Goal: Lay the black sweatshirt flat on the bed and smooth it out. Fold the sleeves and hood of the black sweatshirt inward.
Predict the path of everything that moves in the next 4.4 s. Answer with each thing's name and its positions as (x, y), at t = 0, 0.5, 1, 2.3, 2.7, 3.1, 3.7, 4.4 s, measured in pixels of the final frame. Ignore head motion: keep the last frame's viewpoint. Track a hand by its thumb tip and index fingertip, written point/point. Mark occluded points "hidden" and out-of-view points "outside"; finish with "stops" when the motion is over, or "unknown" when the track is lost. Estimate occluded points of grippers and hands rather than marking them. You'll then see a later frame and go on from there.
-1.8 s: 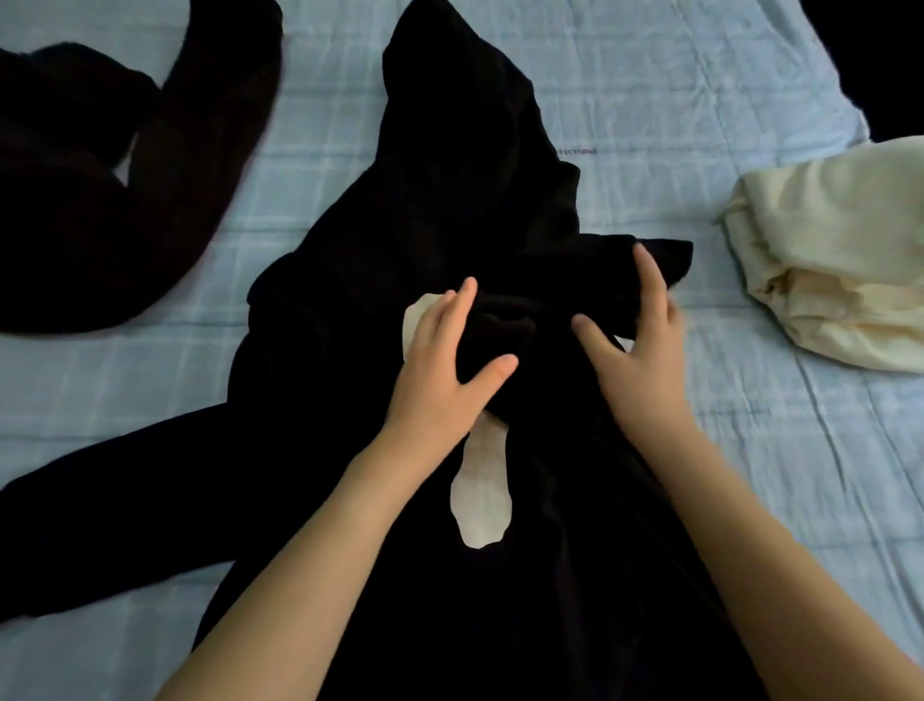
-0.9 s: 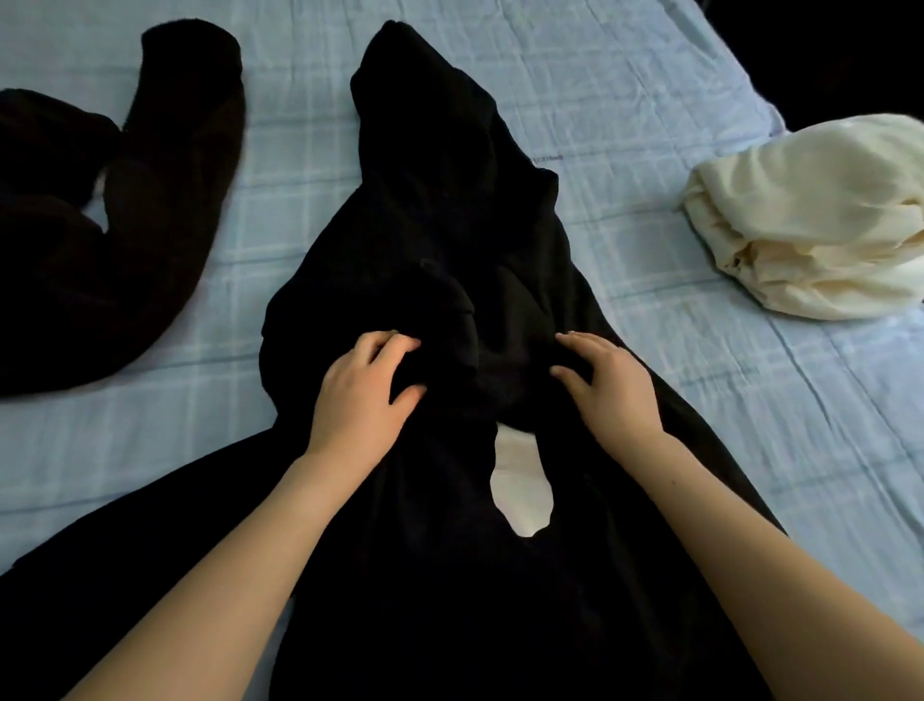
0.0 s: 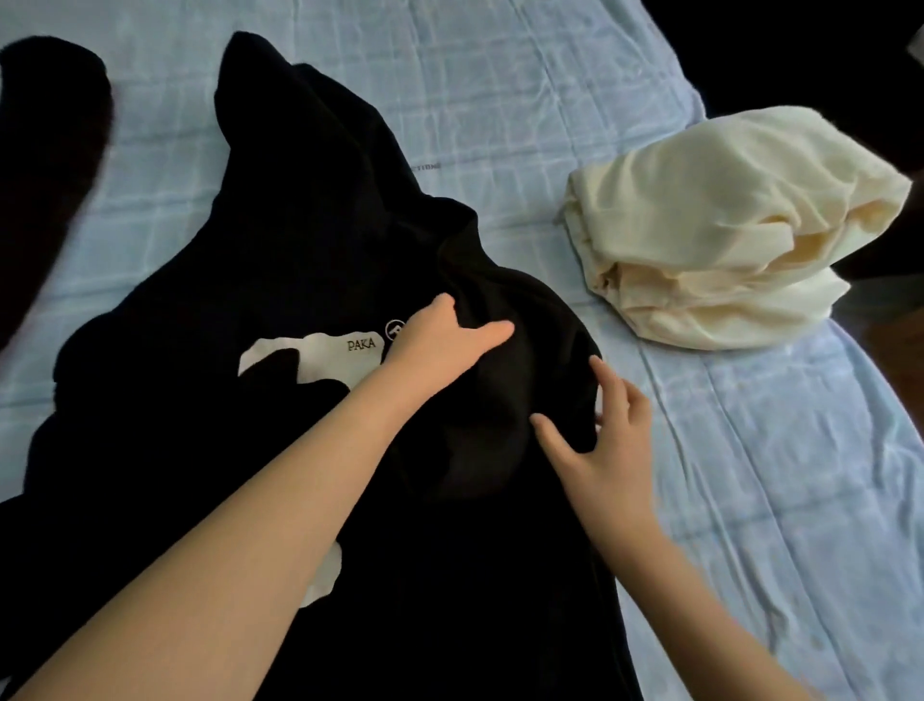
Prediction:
black hooded sweatshirt: (346, 448) (386, 445) (375, 484) (238, 527) (84, 588) (52, 573) outside outside
left hand: (501, 324)/(454, 297) (509, 294)/(496, 254) (335, 446)/(336, 421) (76, 599)/(104, 538) outside outside outside outside
right hand: (535, 420)/(578, 363) (615, 417)/(622, 377) (452, 612)/(440, 536) (211, 514)/(243, 446) outside/(28, 495) outside outside outside

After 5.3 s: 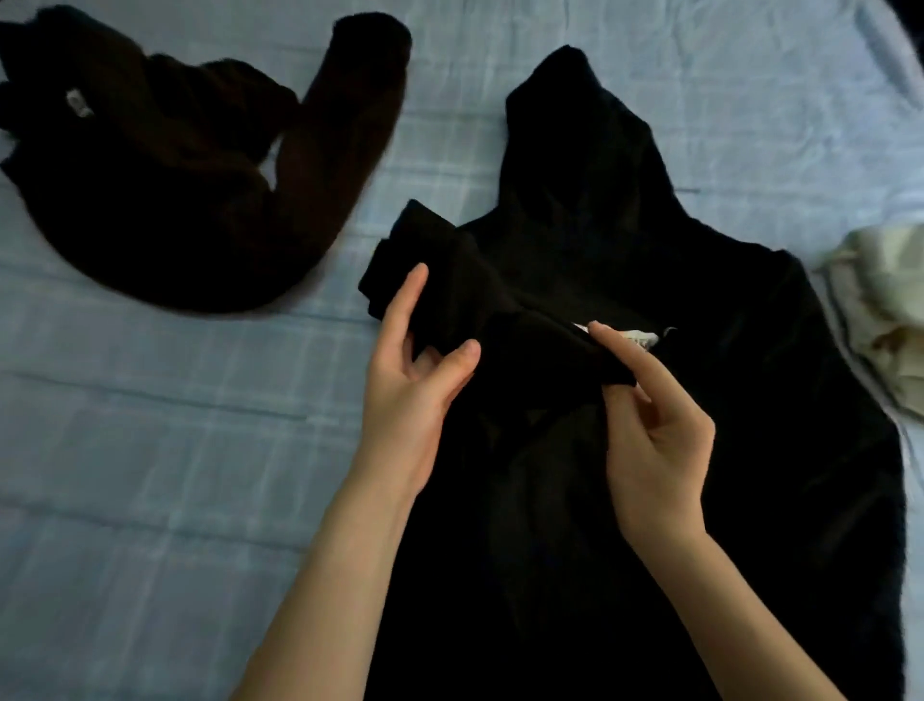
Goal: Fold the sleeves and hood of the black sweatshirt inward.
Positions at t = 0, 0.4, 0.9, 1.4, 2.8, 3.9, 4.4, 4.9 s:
black hooded sweatshirt: (621, 463) (652, 475) (645, 453) (621, 448) (583, 333) (618, 432) (686, 533) (672, 574)
left hand: (480, 345)/(430, 268) (583, 399)/(551, 325) (762, 471)/(848, 475) (510, 402)/(486, 360) (529, 170)/(533, 121) (572, 238)/(567, 201) (566, 437)/(572, 369) (497, 540)/(537, 543)
right hand: (609, 388)/(600, 329) (659, 463)/(685, 379) (916, 372)/(908, 318) (737, 401)/(731, 373) (692, 187)/(684, 131) (666, 251)/(651, 221) (789, 456)/(796, 371) (802, 573)/(779, 541)

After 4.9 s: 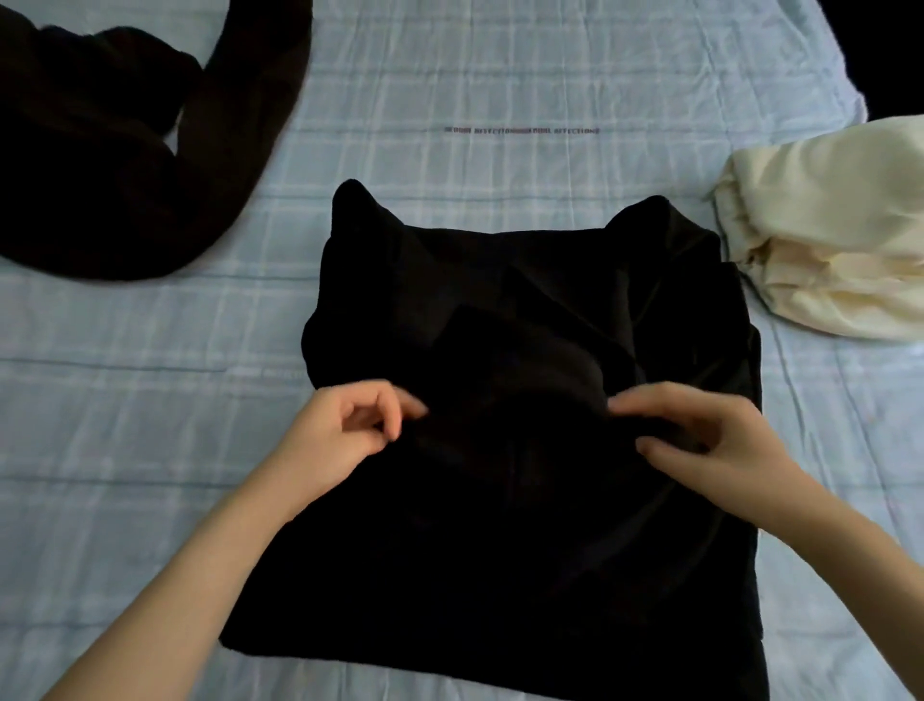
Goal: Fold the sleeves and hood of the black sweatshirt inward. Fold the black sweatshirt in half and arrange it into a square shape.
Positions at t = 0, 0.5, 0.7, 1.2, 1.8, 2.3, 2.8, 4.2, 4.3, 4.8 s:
black hooded sweatshirt: (527, 455) (515, 435) (519, 403) (521, 392) (513, 343) (513, 327) (513, 374) (509, 464) (509, 464) (518, 462)
left hand: (385, 449)/(405, 439) (495, 463)/(496, 403) (449, 349)/(446, 302) (401, 282)/(390, 245) (388, 178)/(353, 120) (482, 277)/(471, 240) (490, 354)/(480, 311) outside/(382, 679) outside/(352, 681) (378, 618)/(340, 589)
right hand: (641, 445)/(609, 415) (532, 451)/(527, 392) (587, 362)/(588, 310) (576, 292)/(602, 236) (611, 180)/(637, 137) (519, 275)/(529, 240) (524, 363)/(536, 318) outside outside (593, 660)/(640, 629)

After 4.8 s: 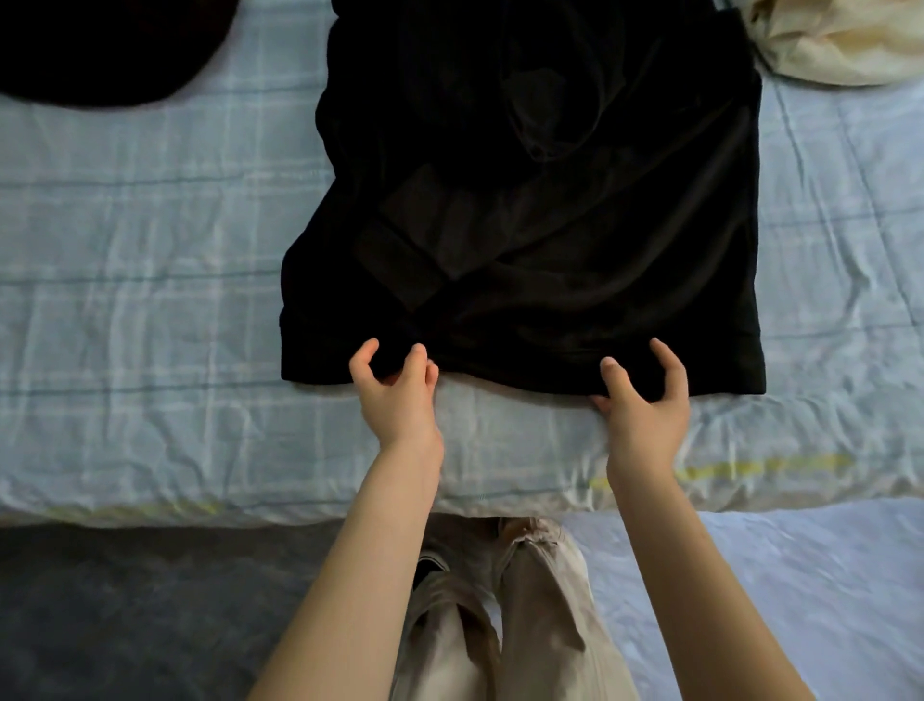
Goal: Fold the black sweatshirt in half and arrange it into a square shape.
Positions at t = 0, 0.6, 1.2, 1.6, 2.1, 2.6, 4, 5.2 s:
black hooded sweatshirt: (534, 173) (543, 192) (538, 189) (540, 158) (548, 28) (526, 85) (508, 69) (520, 59)
left hand: (417, 349)/(380, 336) (391, 392)/(361, 352) (379, 340)/(339, 298) (325, 277)/(300, 240) outside (377, 42)/(346, 19) outside (481, 35)/(482, 9)
right hand: (609, 361)/(650, 337) (666, 409)/(694, 363) (671, 366)/(689, 310) (763, 299)/(801, 250) outside (645, 21)/outside outside (537, 41)/(540, 2)

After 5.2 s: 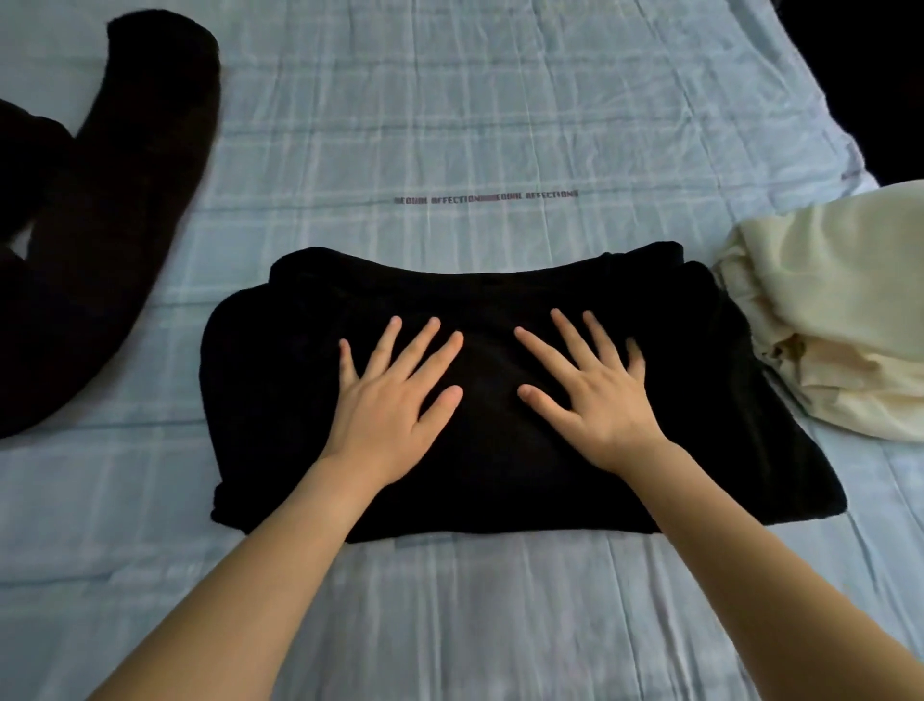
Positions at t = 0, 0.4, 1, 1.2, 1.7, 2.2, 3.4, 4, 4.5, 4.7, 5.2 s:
black hooded sweatshirt: (505, 397) (516, 405) (474, 421) (439, 457) (259, 674) (410, 614) (598, 564) (575, 541) (602, 583) (601, 589) (581, 587)
left hand: (456, 387)/(457, 335) (419, 382)/(430, 336) (292, 477)/(215, 437) (234, 527)/(164, 479) outside (281, 670)/(233, 592) (650, 618)/(619, 514) (662, 626)/(650, 524) (692, 689)/(696, 585) (549, 585)/(502, 485) (516, 613)/(434, 504)
right hand: (527, 385)/(527, 327) (470, 416)/(468, 357) (473, 417)/(468, 361) (454, 455)/(448, 389) (275, 681)/(290, 568) (610, 616)/(613, 543) (740, 583)/(708, 562) (716, 585)/(775, 505) (649, 469)/(598, 417) (621, 488)/(603, 419) (653, 589)/(680, 492)

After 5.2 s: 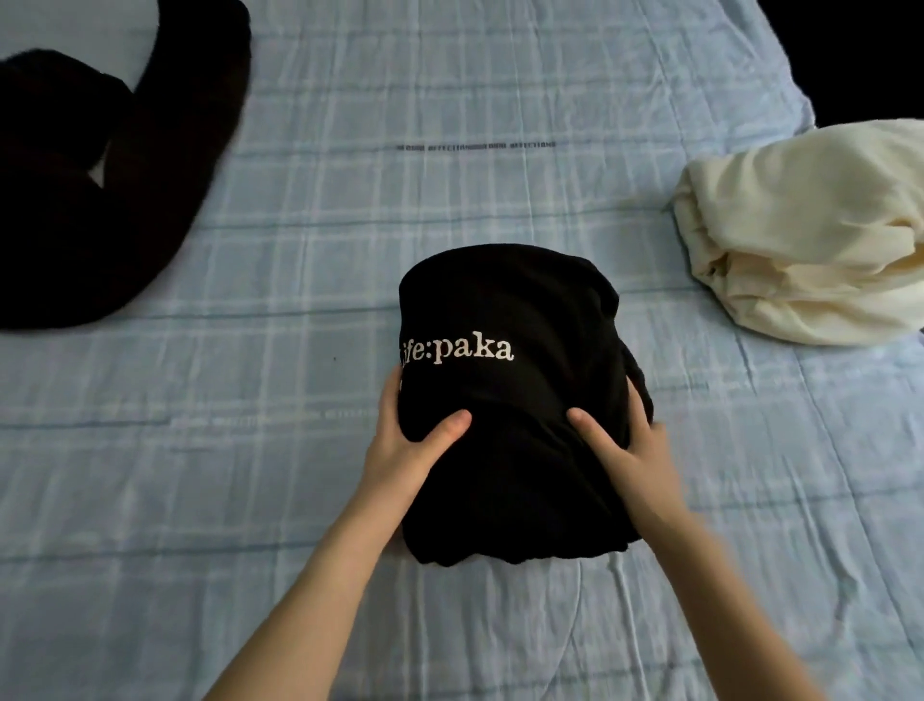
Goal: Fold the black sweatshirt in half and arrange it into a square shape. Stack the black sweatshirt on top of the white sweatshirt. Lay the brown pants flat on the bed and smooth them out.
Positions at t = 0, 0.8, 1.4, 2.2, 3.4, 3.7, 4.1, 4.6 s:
black hooded sweatshirt: (520, 405) (602, 373) (666, 561) (707, 421) (706, 407) (757, 362) stops

